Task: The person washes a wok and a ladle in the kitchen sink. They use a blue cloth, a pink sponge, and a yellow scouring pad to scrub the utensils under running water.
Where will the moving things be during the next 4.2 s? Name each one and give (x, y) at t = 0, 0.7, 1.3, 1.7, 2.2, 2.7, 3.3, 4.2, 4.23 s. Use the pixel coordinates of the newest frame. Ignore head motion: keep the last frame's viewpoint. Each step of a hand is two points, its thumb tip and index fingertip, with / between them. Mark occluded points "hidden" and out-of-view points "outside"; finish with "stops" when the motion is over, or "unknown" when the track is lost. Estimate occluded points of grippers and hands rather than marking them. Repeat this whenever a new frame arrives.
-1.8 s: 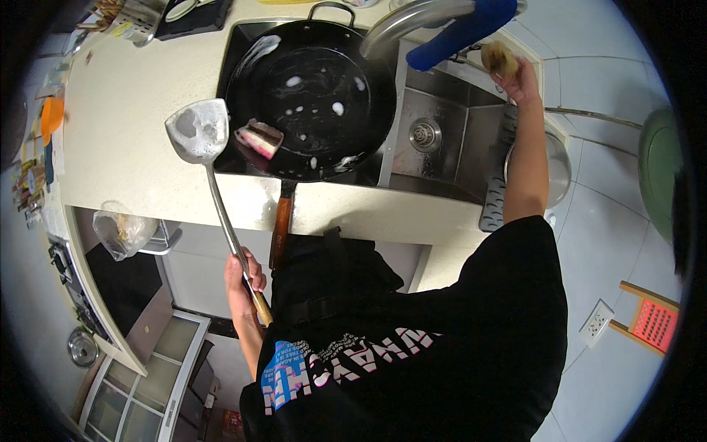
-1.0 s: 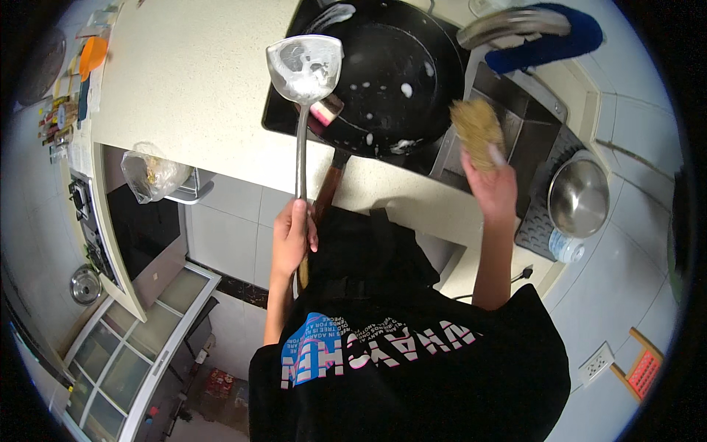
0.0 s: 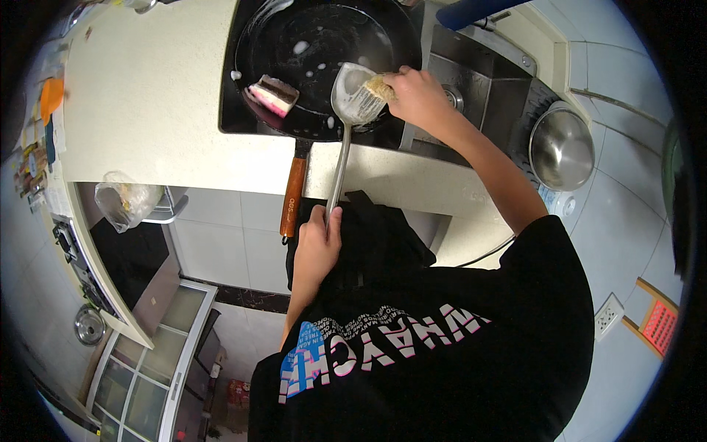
metal wok spatula with wooden handle: (342, 157) (329, 160) (330, 160) (316, 145) (307, 157) (343, 164) (331, 156) (329, 152) (331, 150)
yellow loofah scouring pad: (381, 88) (352, 91) (350, 80) (379, 66) (386, 81) (370, 117) (349, 93) (344, 103) (345, 103)
left hand: (339, 210)/(330, 222) (330, 209)/(322, 226) (325, 207)/(323, 226) (314, 212)/(318, 200) (307, 250)/(312, 272) (330, 261)/(330, 279) (328, 244)/(328, 266) (330, 167)/(333, 190) (331, 164)/(334, 187)
right hand: (396, 98)/(387, 82) (368, 95)/(356, 85) (363, 81)/(351, 68) (384, 83)/(374, 57) (374, 103)/(382, 87) (364, 142)/(366, 134) (353, 112)/(349, 97) stops

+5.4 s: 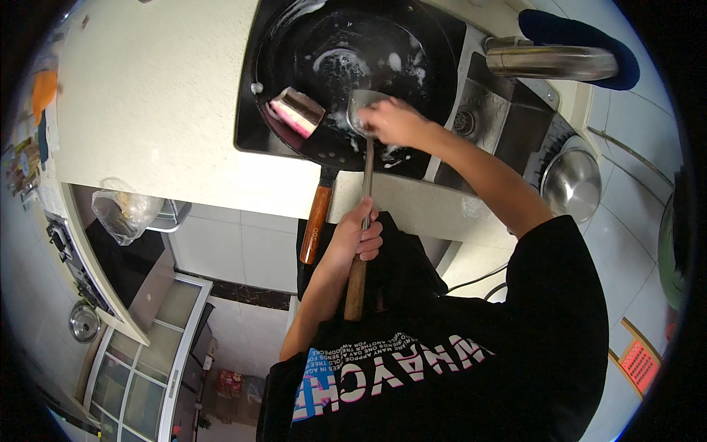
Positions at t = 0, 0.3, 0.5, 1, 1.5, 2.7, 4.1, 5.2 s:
metal wok spatula with wooden handle: (368, 181) (370, 180) (369, 182) (365, 178) (364, 170) (361, 148) (366, 149) (373, 144)
yellow loofah scouring pad: (370, 122) (390, 121) (365, 124) (359, 95) (371, 108) (361, 93) (362, 96) (352, 66)
left hand: (366, 194)/(373, 218) (363, 193)/(371, 216) (365, 193)/(374, 217) (362, 190)/(369, 213) (359, 178)/(369, 202) (359, 158)/(369, 182) (364, 168)/(376, 194) (374, 163)/(387, 187)
right hand: (376, 124)/(366, 113) (397, 124)/(386, 120) (373, 120)/(359, 113) (370, 107)/(357, 99) (374, 112)/(365, 104) (370, 93)/(361, 83) (369, 105)/(361, 96) (360, 78)/(356, 77)

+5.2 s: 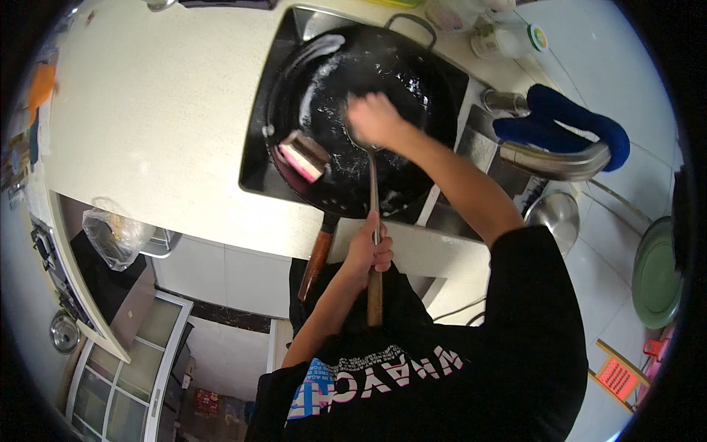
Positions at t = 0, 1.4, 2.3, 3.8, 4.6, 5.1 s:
metal wok spatula with wooden handle: (374, 193) (377, 191) (375, 191) (371, 185) (333, 184) (351, 218)
yellow loofah scouring pad: (356, 110) (365, 128) (379, 128) (433, 125) (425, 161) (454, 234)
left hand: (374, 211)/(385, 234) (374, 210)/(383, 234) (371, 204)/(381, 227) (363, 199)/(371, 229) (322, 238)/(303, 246) (332, 266)/(324, 293)
right hand: (362, 123)/(358, 121) (372, 131)/(368, 125) (391, 136)/(387, 130) (418, 123)/(427, 115) (416, 165)/(425, 151) (461, 227)/(462, 213)

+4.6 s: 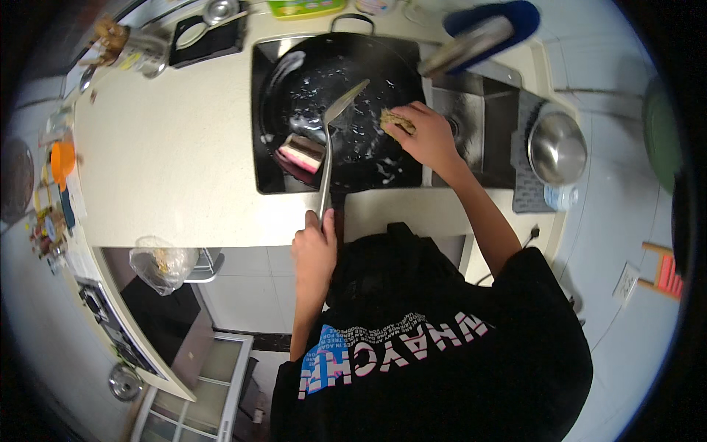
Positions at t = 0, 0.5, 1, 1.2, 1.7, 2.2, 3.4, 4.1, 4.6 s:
metal wok spatula with wooden handle: (327, 166) (344, 183) (360, 205) (362, 209) (378, 209) (380, 210) (362, 204) (370, 213) (371, 219)
yellow loofah scouring pad: (397, 122) (452, 178) (416, 202) (422, 213) (436, 216) (425, 213) (448, 173) (375, 146) (354, 147)
left hand: (331, 212)/(318, 226) (341, 230)/(342, 259) (347, 256)/(363, 285) (355, 277)/(369, 304) (373, 287)/(382, 310) (374, 284)/(384, 307) (360, 266)/(375, 289) (372, 254)/(372, 278) (372, 257)/(375, 282)
right hand: (389, 127)/(394, 113) (453, 168)/(454, 158) (407, 193)/(407, 148) (410, 209)/(406, 149) (424, 216)/(423, 159) (417, 212)/(411, 156) (446, 164)/(446, 138) (371, 145)/(371, 128) (354, 146)/(348, 132)

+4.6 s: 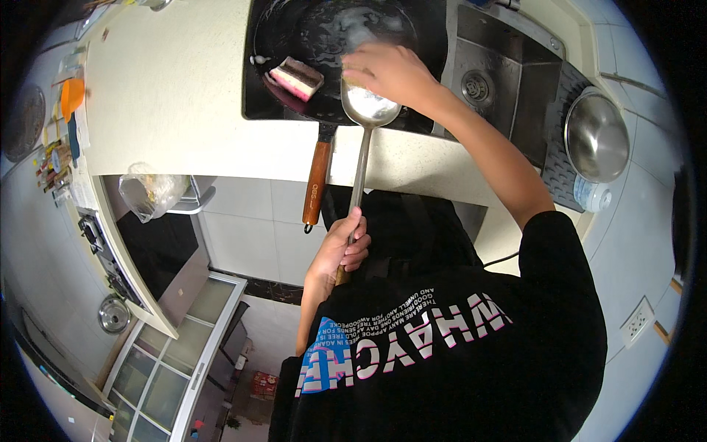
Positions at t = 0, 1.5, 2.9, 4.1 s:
metal wok spatula with wooden handle: (362, 160) (372, 184) (395, 202) (395, 204)
yellow loofah scouring pad: (356, 75) (401, 140) (397, 174) (400, 148)
left hand: (355, 205)/(354, 237) (355, 229)/(351, 264) (392, 195)/(390, 207) (400, 188)/(399, 204)
right hand: (355, 74)/(351, 58) (396, 152)/(399, 130) (399, 183)/(399, 171) (397, 150)/(402, 148)

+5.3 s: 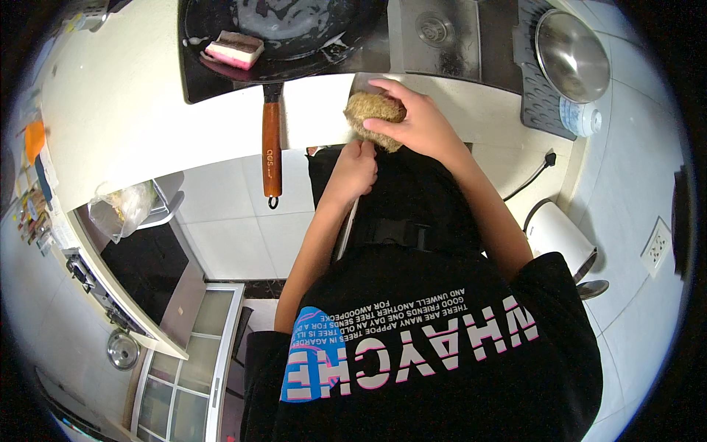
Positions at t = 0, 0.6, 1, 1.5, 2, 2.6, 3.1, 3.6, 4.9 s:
metal wok spatula with wooden handle: (362, 149) (366, 106) (366, 92) (366, 92) (354, 131) (359, 139) (356, 136) (364, 135) (367, 135)
yellow loofah scouring pad: (373, 117) (408, 123) (401, 127) (425, 139) (393, 73) (353, 83) (355, 86) (393, 83) (368, 110)
left hand: (371, 139)/(375, 156) (398, 140)/(379, 109) (393, 137)/(377, 103) (409, 153)/(408, 115) (362, 127)/(358, 134) (368, 134)/(373, 148) (370, 126)/(374, 140) stops
right hand: (370, 121)/(377, 91) (408, 142)/(402, 83) (416, 139)/(407, 109) (458, 125)/(437, 110) (386, 81)/(386, 60) (363, 97)/(354, 90) (359, 96)/(356, 86) (395, 93)/(399, 85) (377, 114)/(372, 116)

